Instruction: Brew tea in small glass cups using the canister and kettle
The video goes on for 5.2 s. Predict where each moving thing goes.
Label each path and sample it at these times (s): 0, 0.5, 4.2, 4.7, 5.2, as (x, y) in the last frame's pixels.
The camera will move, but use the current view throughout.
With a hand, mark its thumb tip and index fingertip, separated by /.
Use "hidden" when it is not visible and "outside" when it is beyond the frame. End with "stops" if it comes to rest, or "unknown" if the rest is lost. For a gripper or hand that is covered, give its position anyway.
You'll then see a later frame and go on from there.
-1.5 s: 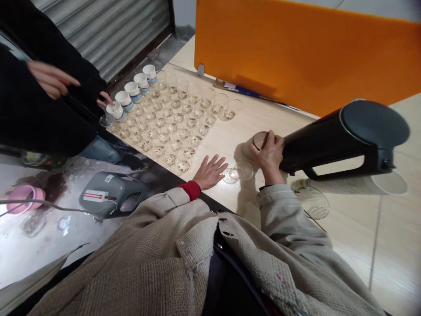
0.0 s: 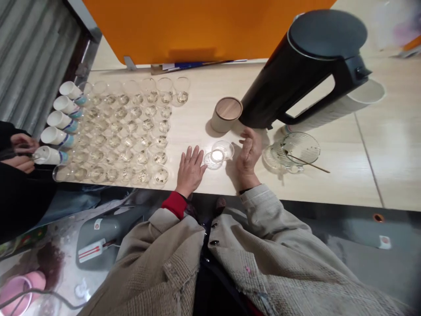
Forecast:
right hand: (250, 138)/(245, 127) (243, 137)/(237, 136) (254, 140)/(245, 138) (253, 137)/(241, 134) (237, 140)/(226, 140)

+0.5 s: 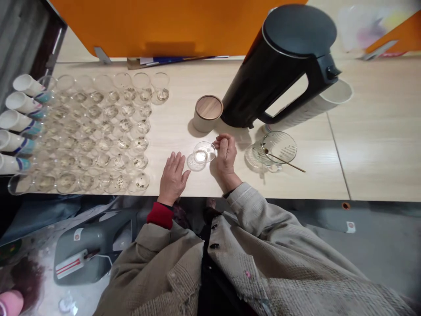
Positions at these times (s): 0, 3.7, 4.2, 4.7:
right hand: (225, 138)/(219, 137) (234, 141)/(227, 139) (233, 138)/(222, 135) (217, 142)/(207, 142)

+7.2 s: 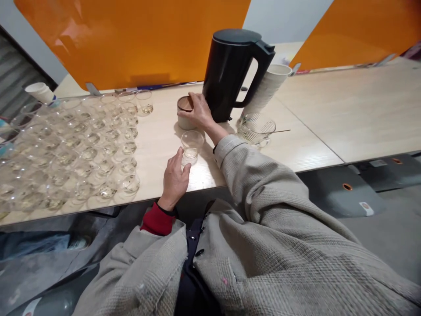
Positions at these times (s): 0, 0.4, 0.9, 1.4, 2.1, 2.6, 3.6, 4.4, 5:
beige ceramic tea canister: (187, 114) (197, 99) (215, 153) (199, 165) stops
round wooden lid: (187, 104) (201, 86) (223, 143) (200, 159) (198, 160) (242, 142) (247, 164) stops
long gold spoon: (273, 132) (273, 132) (273, 132) (273, 132) (273, 132) (273, 132) (266, 131) (227, 158) (218, 165)
left hand: (189, 164)/(183, 147) (190, 163)/(186, 148) (180, 158)/(178, 151) (189, 168)/(188, 156) (205, 179)/(188, 149) (206, 181)/(189, 152) stops
right hand: (175, 110)/(183, 93) (185, 95)/(200, 70) (206, 154)/(214, 122) (190, 173)/(195, 142) (181, 171)/(191, 142) (231, 148)/(232, 129) (275, 123)/(276, 126) (240, 153)/(233, 160) (216, 155)/(219, 163)

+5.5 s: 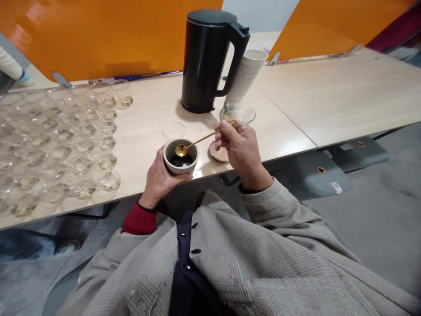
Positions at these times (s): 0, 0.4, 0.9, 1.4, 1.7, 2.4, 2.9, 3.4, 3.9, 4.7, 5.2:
long gold spoon: (204, 138) (194, 157) (201, 141) (185, 153) (194, 152) (202, 138) (189, 126) (190, 129) (255, 108) (250, 120) (250, 120)
right hand: (221, 118)/(216, 130) (188, 150)/(194, 158) (217, 120)/(214, 132) (183, 148)/(185, 156) (193, 140)/(196, 151) (222, 115)/(219, 129) (202, 120)/(198, 126) (196, 125)/(193, 130) (278, 99)/(266, 109) (223, 149)/(226, 141) (209, 150)/(214, 133)

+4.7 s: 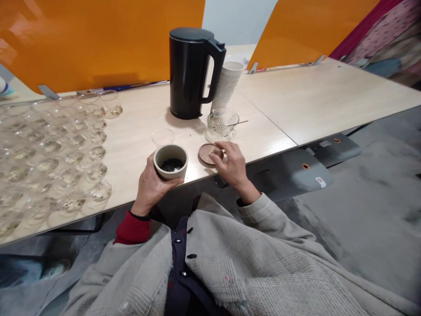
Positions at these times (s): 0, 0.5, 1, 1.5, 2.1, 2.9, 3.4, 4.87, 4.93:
beige ceramic tea canister: (170, 164) (172, 165) (168, 167) (167, 169) (204, 164) (246, 151) (172, 103) (153, 121) (153, 121)
round wooden lid: (209, 154) (205, 154) (167, 161) (164, 164) (212, 159) (259, 141) (168, 90) (153, 109) (153, 109)
left hand: (183, 179)/(161, 152) (183, 179)/(162, 151) (184, 180)/(162, 152) (180, 176)/(162, 151) (179, 177)/(168, 159) (177, 173)/(171, 166) (176, 173)/(173, 168) (162, 164)/(151, 147) (161, 164)/(152, 148)
right hand: (212, 153)/(215, 145) (199, 155)/(203, 138) (163, 166)/(159, 142) (158, 172)/(156, 150) (196, 167)/(197, 141) (241, 146)/(248, 126) (161, 103)/(162, 79) (175, 127)/(169, 134) (182, 127)/(176, 128)

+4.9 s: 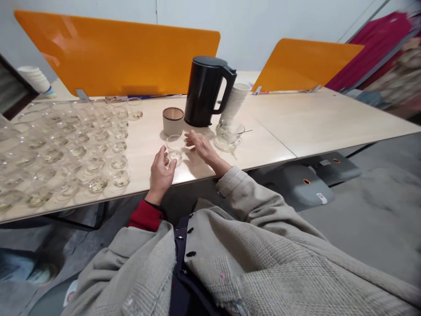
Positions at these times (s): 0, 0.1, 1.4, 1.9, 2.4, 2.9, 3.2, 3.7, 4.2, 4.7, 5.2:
long gold spoon: (241, 132) (241, 132) (241, 132) (241, 132) (241, 132) (241, 132) (241, 132) (241, 132) (241, 132) (241, 132) (263, 135)
ribbed glass mug: (230, 134) (230, 134) (230, 134) (230, 134) (230, 134) (230, 134) (230, 134) (230, 134) (230, 134) (229, 133) (250, 138)
right hand: (190, 130)/(183, 136) (196, 131)/(190, 132) unknown

